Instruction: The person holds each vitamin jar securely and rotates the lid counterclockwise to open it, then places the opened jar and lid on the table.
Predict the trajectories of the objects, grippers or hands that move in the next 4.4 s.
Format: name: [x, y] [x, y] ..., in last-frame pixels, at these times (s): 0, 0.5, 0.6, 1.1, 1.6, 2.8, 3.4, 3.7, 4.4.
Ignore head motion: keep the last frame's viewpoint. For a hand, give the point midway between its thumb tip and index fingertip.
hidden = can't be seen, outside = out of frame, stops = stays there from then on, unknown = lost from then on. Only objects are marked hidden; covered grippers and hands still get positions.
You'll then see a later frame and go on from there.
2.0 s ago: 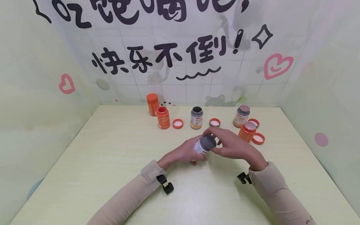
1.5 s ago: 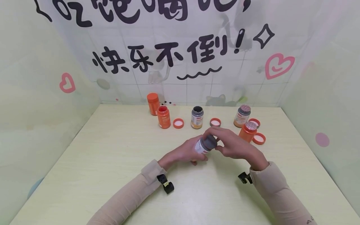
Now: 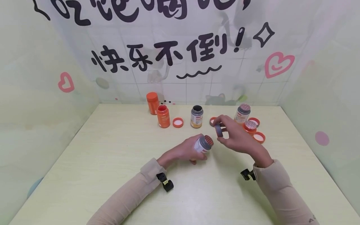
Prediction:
gray vitamin jar with white label: [202, 145] [199, 134] [199, 133] [198, 135] stops
gray lid with orange inner rim: [219, 130] [221, 126] [221, 126] [220, 126] [215, 127] [217, 137] stops
orange vitamin jar with orange lid: [153, 103] [153, 103] [153, 103] [153, 103] [153, 103] [153, 103] [154, 103] [152, 103] [140, 116]
left hand: [202, 150] [198, 135] [197, 134] [196, 132] [195, 132] [140, 110] [147, 101] [147, 102] [136, 111]
right hand: [210, 131] [214, 126] [213, 126] [212, 126] [209, 127] [208, 139] [204, 157] [202, 158] [201, 154]

